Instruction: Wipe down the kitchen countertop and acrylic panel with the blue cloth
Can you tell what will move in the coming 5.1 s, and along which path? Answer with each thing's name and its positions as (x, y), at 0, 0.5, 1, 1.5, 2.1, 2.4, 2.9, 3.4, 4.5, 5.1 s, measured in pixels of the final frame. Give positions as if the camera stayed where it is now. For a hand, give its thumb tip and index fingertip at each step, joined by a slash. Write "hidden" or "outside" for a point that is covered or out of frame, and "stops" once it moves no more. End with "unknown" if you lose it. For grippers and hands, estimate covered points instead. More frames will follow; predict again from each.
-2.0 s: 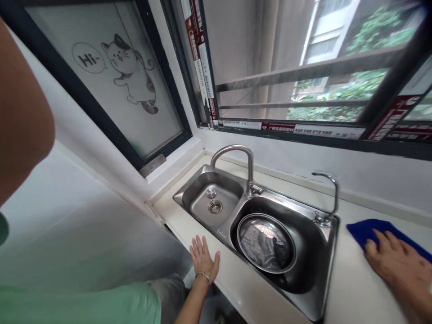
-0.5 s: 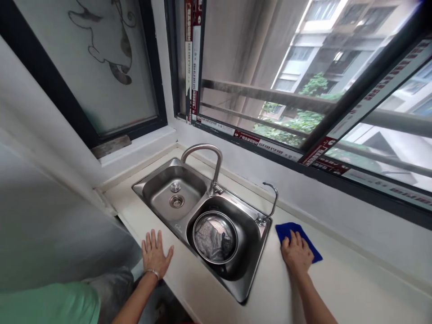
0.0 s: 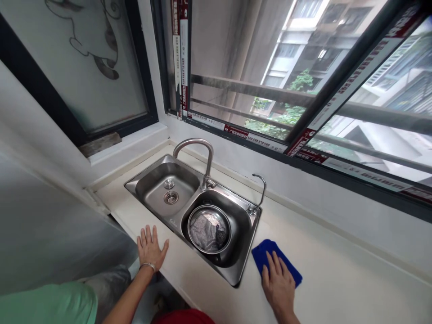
blue cloth: (275, 264) (264, 290) (291, 232) (300, 234) (288, 289) (282, 286) stops
right hand: (266, 268)/(270, 250) (253, 300)/(255, 280) (280, 231)/(285, 222) (286, 230)/(293, 224) (268, 292)/(274, 273) (267, 290)/(273, 271) stops

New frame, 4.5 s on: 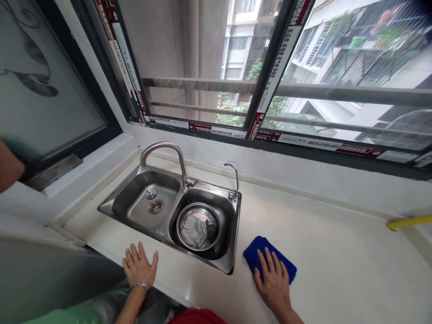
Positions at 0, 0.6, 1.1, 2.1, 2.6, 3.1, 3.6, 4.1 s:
blue cloth: (269, 261) (269, 263) (261, 279) (259, 193) (256, 229) (259, 284) outside outside
left hand: (154, 253)/(139, 244) (153, 250)/(139, 243) (155, 235)/(150, 227) (156, 234)/(152, 231) (156, 235)/(153, 230) (204, 249)/(209, 237) (252, 250)/(256, 237) (258, 214)/(251, 203)
right hand: (257, 269)/(259, 250) (256, 269)/(260, 251) (254, 293)/(250, 268) (249, 195)/(253, 187) (246, 234)/(248, 221) (244, 283)/(255, 268) outside outside

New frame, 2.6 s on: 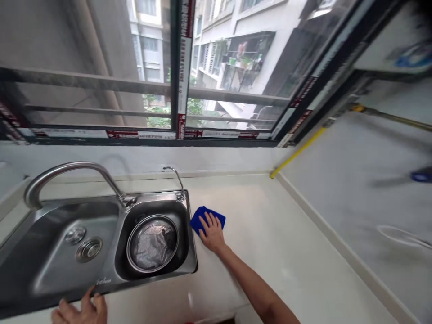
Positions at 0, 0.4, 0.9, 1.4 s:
blue cloth: (207, 221) (221, 269) outside outside
left hand: (95, 298)/(88, 294) (166, 271)/(169, 254) (209, 242)/(209, 229) (205, 207)/(198, 200)
right hand: (201, 231)/(199, 217) (210, 277)/(214, 257) outside (330, 319)/(349, 318)

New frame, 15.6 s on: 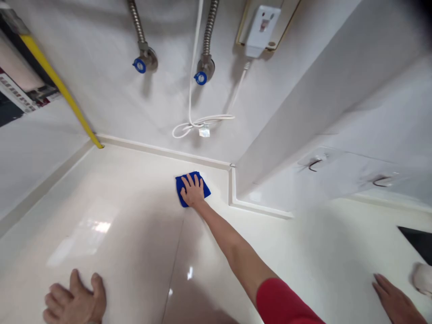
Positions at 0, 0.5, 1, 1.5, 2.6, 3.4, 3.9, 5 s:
blue cloth: (192, 188) (171, 200) (164, 233) (165, 229) (157, 291) (184, 242) (184, 210) (91, 216)
right hand: (183, 189)/(183, 178) (159, 202)/(162, 188) (156, 240)/(158, 217) (251, 284)/(245, 268) (254, 288)/(249, 270) stops

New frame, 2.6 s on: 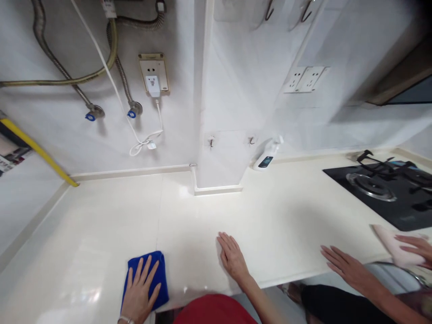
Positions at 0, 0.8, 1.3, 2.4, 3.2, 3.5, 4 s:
blue cloth: (145, 282) (163, 237) (160, 213) (77, 245) (117, 273) (117, 276) (120, 248)
left hand: (156, 283)/(157, 262) (173, 237)/(173, 223) (168, 210)/(166, 200) (90, 235)/(80, 232) (115, 273)/(110, 261) (101, 277)/(93, 284) (109, 242)/(101, 244)

